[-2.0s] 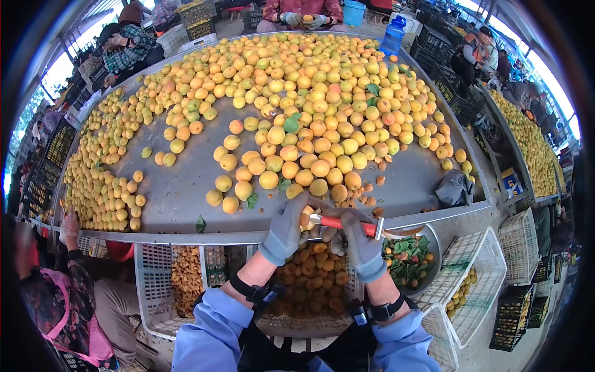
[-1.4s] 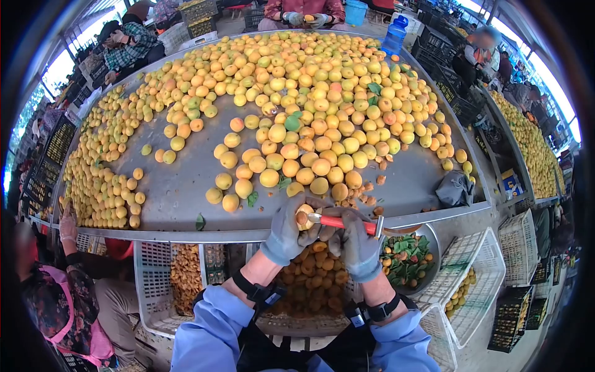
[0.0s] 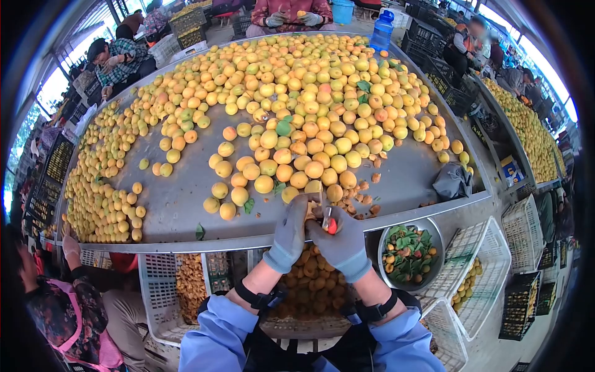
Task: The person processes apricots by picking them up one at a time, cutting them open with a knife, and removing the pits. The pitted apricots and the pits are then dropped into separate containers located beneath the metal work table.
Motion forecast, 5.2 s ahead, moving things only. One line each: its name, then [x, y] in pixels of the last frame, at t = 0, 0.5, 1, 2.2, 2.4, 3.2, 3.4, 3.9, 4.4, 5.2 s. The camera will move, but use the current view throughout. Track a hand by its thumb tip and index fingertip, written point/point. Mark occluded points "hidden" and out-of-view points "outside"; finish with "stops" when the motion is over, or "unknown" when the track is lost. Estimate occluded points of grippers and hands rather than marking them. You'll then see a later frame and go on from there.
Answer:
red-handled curved knife: [328, 218] [333, 222] [366, 197] [349, 202] [348, 203] [348, 205] [380, 203] [357, 203] [364, 202] [330, 221]
orange apricot: [311, 210] [305, 213] [298, 216] hidden hidden hidden hidden hidden hidden hidden
yellow apricot: [228, 211] [228, 211] [228, 211] [253, 218] [257, 219] [312, 212] [317, 222] [320, 226] [315, 226] [308, 224]
left hand: [309, 209]/[313, 198] [319, 220]/[319, 206] [288, 192]/[308, 198] [236, 216]/[224, 204] [260, 227]/[250, 211] [310, 222]/[309, 199] [306, 221]/[319, 209] [307, 214]/[333, 217] [303, 211]/[327, 220] [297, 210]/[322, 222]
right hand: [309, 225]/[317, 213] [325, 224]/[335, 208] [355, 203]/[364, 197] [344, 212]/[348, 203] [343, 213]/[347, 204] [341, 211]/[336, 210] [374, 197]/[363, 210] [352, 203]/[341, 207] [364, 204]/[349, 197] [326, 221]/[320, 214]

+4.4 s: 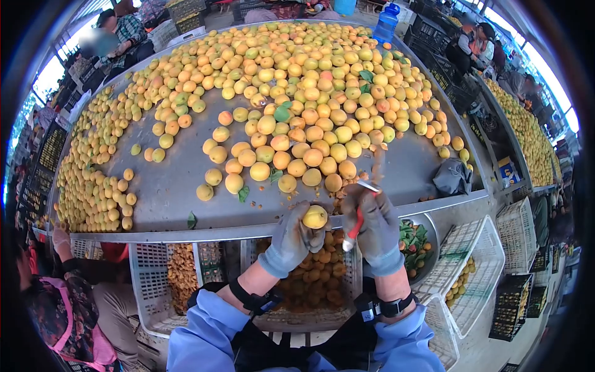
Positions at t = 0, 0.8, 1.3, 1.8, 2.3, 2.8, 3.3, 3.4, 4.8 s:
red-handled curved knife: [368, 193] [331, 212] [330, 215] [322, 211] [320, 206] [314, 205] [336, 196] [338, 195] [346, 198]
yellow apricot: [315, 217] [306, 215] [308, 219] [305, 215] [300, 206] [302, 197] [318, 208] [316, 209] [299, 194]
left hand: [302, 201]/[327, 211] [296, 199]/[322, 213] [298, 203]/[317, 223] [306, 218]/[302, 208] [302, 209]/[294, 188] [292, 193]/[294, 191] [319, 205]/[329, 187] [322, 210]/[331, 192] [284, 184]/[310, 176]
right hand: [369, 195]/[351, 188] [327, 212]/[320, 204] [322, 217]/[321, 208] [312, 217]/[319, 200] [316, 218]/[322, 208] [330, 200]/[309, 223] [333, 207]/[341, 188] [334, 206]/[342, 188] [339, 206]/[336, 211]

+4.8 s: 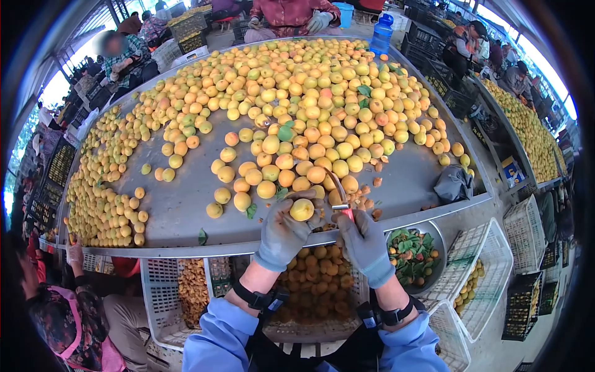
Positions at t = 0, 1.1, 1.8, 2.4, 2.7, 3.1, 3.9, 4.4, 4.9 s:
red-handled curved knife: [347, 212] [336, 222] [329, 227] [327, 230] [329, 228] [327, 230] [330, 229] [327, 230] [322, 233]
yellow apricot: [301, 210] [309, 205] [310, 206] [313, 208] [315, 205] [313, 205] [312, 201] [307, 204] [302, 208]
left hand: [288, 201]/[312, 193] [311, 214]/[307, 203] [296, 204]/[315, 188] [302, 212]/[315, 192] [299, 207]/[318, 197] [305, 212]/[313, 193] [312, 212]/[309, 189] [296, 204]/[306, 195] [291, 206]/[299, 198]
right hand: [340, 219]/[338, 224] [330, 231]/[327, 231] [321, 234]/[325, 235] [316, 237]/[325, 235] [322, 233]/[324, 229] [321, 236]/[324, 233] [319, 236]/[323, 240] [318, 237]/[321, 240] [316, 241]/[314, 249]

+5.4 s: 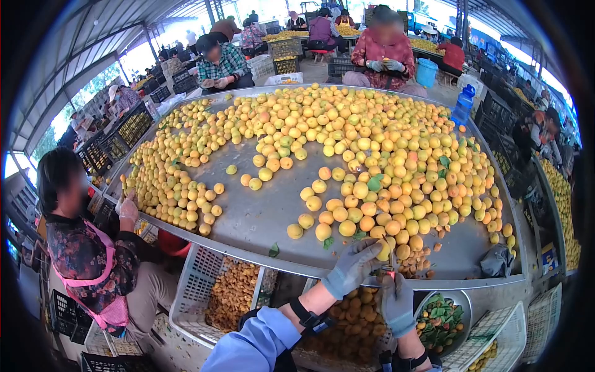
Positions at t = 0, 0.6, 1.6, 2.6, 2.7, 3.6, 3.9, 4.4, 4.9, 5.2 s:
red-handled curved knife: [391, 273] [395, 276] [394, 277] [399, 287] [398, 287] [395, 285] [395, 279] stops
yellow apricot: [382, 249] [387, 251] [394, 254] [397, 260] [397, 260] [388, 255] [393, 253] stops
left hand: [377, 245]/[383, 241] [380, 247]/[386, 243] [388, 256]/[401, 245] [397, 272]/[402, 248] [397, 272]/[403, 247] [390, 266]/[394, 248] [388, 250]/[396, 249] [388, 251]/[398, 245] [390, 256]/[400, 253] [389, 258]/[398, 252]
right hand: [386, 277]/[380, 283] [389, 279]/[384, 286] [386, 282]/[392, 276] [385, 290]/[392, 285] [386, 289]/[392, 284] [384, 289]/[392, 285] [386, 282]/[388, 285] [388, 283]/[391, 289] [385, 283]/[390, 287] [388, 280]/[393, 285]

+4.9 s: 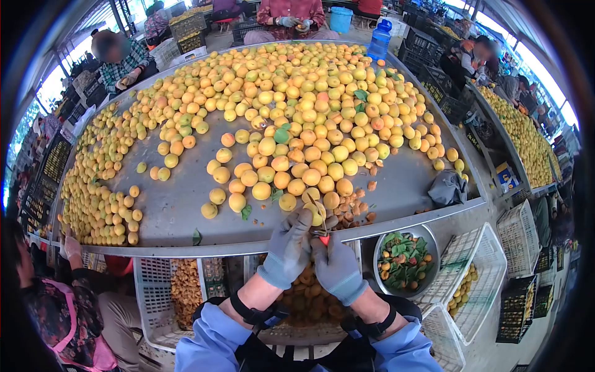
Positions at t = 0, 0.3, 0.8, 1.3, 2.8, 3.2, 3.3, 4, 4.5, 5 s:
yellow apricot: [314, 213] [311, 212] [310, 217] [307, 215] [310, 214] [309, 214] [309, 214] [308, 211] [308, 211] [302, 214]
left hand: [305, 212]/[319, 206] [305, 215]/[317, 205] [311, 217]/[321, 208] [299, 206]/[315, 203] [306, 209]/[313, 210] [303, 209]/[312, 212] [303, 209]/[313, 213] [297, 206]/[313, 211] [298, 208]/[313, 210] [299, 210]/[305, 213]
right hand: [314, 243]/[322, 245] [315, 240]/[324, 242] [315, 245]/[326, 248] [311, 244]/[320, 247] [314, 242]/[321, 248] [311, 243]/[319, 242] [311, 243]/[320, 241] [309, 237]/[307, 243] [311, 240]/[317, 237] [302, 244]/[309, 234]

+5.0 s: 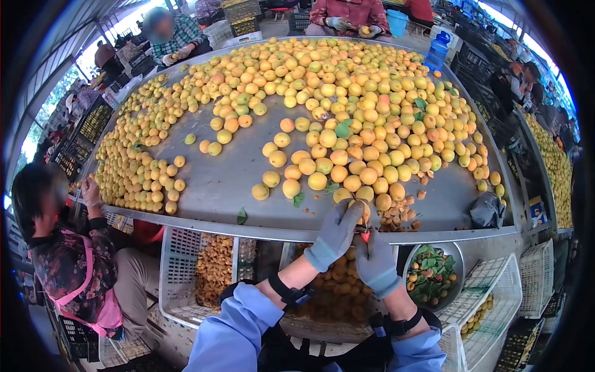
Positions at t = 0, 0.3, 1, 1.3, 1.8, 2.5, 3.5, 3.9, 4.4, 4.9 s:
red-handled curved knife: [365, 235] [365, 239] [386, 220] [388, 217] [389, 217] [393, 216] [386, 224] [391, 219] [395, 218] [403, 240]
yellow apricot: [360, 211] [340, 196] [364, 225] [366, 223] [370, 228] [373, 226] [371, 226] [369, 230] [373, 232] [378, 261]
left hand: [358, 206]/[362, 211] [329, 189]/[337, 195] [369, 234]/[369, 209] [375, 234]/[372, 211] [375, 234]/[373, 218] [369, 224]/[369, 212] [364, 222]/[364, 226] [361, 219]/[362, 228] [361, 218]/[367, 232] [364, 246]/[375, 257]
right hand: [354, 240]/[362, 231] [355, 243]/[365, 243] [378, 221]/[369, 231] [380, 219]/[371, 228] [381, 222]/[374, 227] [380, 226]/[377, 226] [369, 233]/[377, 230] [379, 225]/[377, 233] [389, 224]/[382, 233] [400, 251]/[387, 257]

